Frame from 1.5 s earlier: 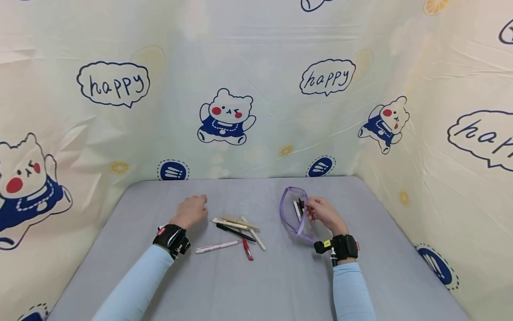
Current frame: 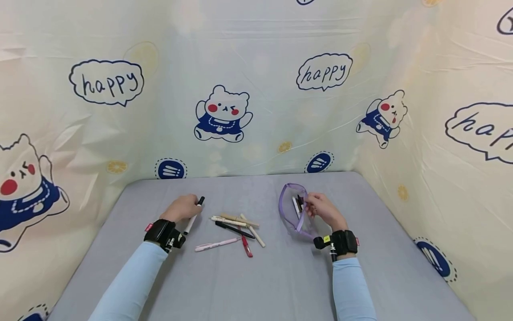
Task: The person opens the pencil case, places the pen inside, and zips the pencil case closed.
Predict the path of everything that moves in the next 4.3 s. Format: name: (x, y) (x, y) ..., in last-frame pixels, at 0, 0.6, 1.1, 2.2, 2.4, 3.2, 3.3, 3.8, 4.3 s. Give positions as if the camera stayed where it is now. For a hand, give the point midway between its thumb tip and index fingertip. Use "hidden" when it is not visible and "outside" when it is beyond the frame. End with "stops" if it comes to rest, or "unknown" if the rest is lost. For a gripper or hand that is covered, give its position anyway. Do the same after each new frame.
white marker with black cap: (193, 217) (225, 208) (251, 209) (283, 208) (287, 208) (292, 212) stops
left hand: (191, 209) (220, 200) (246, 202) (277, 200) (279, 199) (279, 199) (278, 198) (263, 202) (236, 212)

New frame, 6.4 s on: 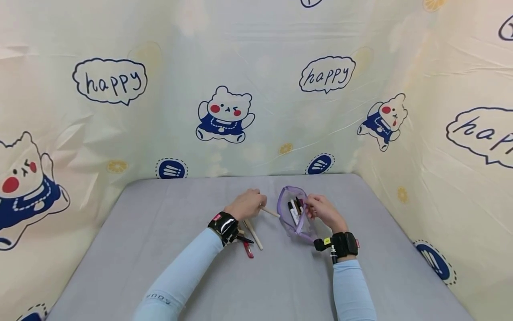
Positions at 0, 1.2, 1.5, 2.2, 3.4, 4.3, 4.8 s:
tan pen: (266, 210) (293, 206) (291, 209) stops
left hand: (255, 209) (286, 204) (283, 200) (268, 198) (238, 215) (243, 218) (243, 218)

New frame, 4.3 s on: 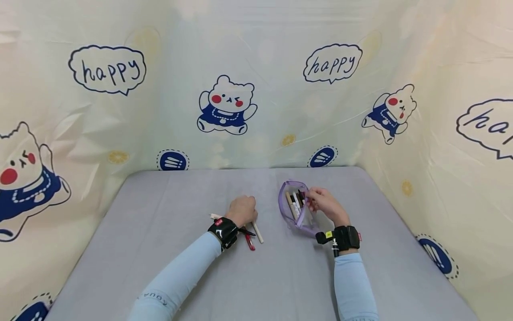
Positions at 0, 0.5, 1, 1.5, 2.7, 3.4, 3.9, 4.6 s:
cream white pen: (256, 227) (251, 230) (251, 226) (262, 212) (288, 204) stops
left hand: (245, 212) (244, 212) (245, 208) (252, 194) (275, 187) (281, 192) (279, 191) (245, 200)

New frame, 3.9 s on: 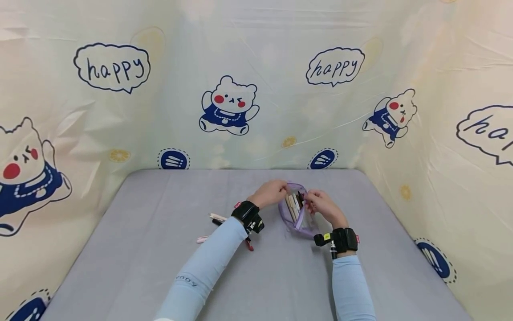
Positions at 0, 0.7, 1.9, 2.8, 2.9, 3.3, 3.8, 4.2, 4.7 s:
cream pen with clip: (219, 218) (219, 218) (243, 214) (265, 204) (269, 202) (282, 203) (292, 203) (305, 202) (300, 204)
left hand: (280, 191) (246, 200) (227, 216) (252, 204) (255, 203) (268, 204) (279, 205) (288, 198) (286, 194)

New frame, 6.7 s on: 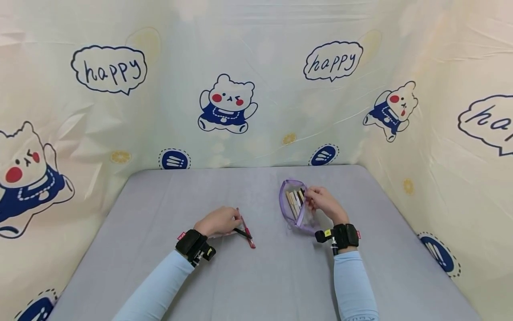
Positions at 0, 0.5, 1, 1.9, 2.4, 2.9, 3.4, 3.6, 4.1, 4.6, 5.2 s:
black pen: (240, 232) (239, 229) (239, 222) (236, 216) (247, 203) (269, 200) (282, 203) (285, 203) (293, 199) (298, 197) (298, 196)
left hand: (234, 223) (232, 224) (233, 221) (234, 214) (245, 205) (266, 203) (278, 205) (281, 203) (289, 199) (288, 197) (277, 198)

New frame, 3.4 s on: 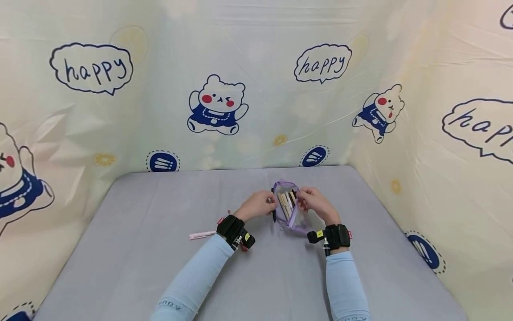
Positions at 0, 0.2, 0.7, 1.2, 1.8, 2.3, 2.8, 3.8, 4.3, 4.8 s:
black pen: (273, 205) (277, 205) (285, 201) (289, 198) stops
red pen: (243, 246) (243, 246) (243, 246) (243, 246) (243, 246) (243, 246) (243, 246) (233, 239) (238, 229) (248, 214)
left hand: (270, 206) (273, 205) (280, 200) (280, 199) (268, 200) (252, 205) (232, 213) (226, 217) (232, 208) (244, 195)

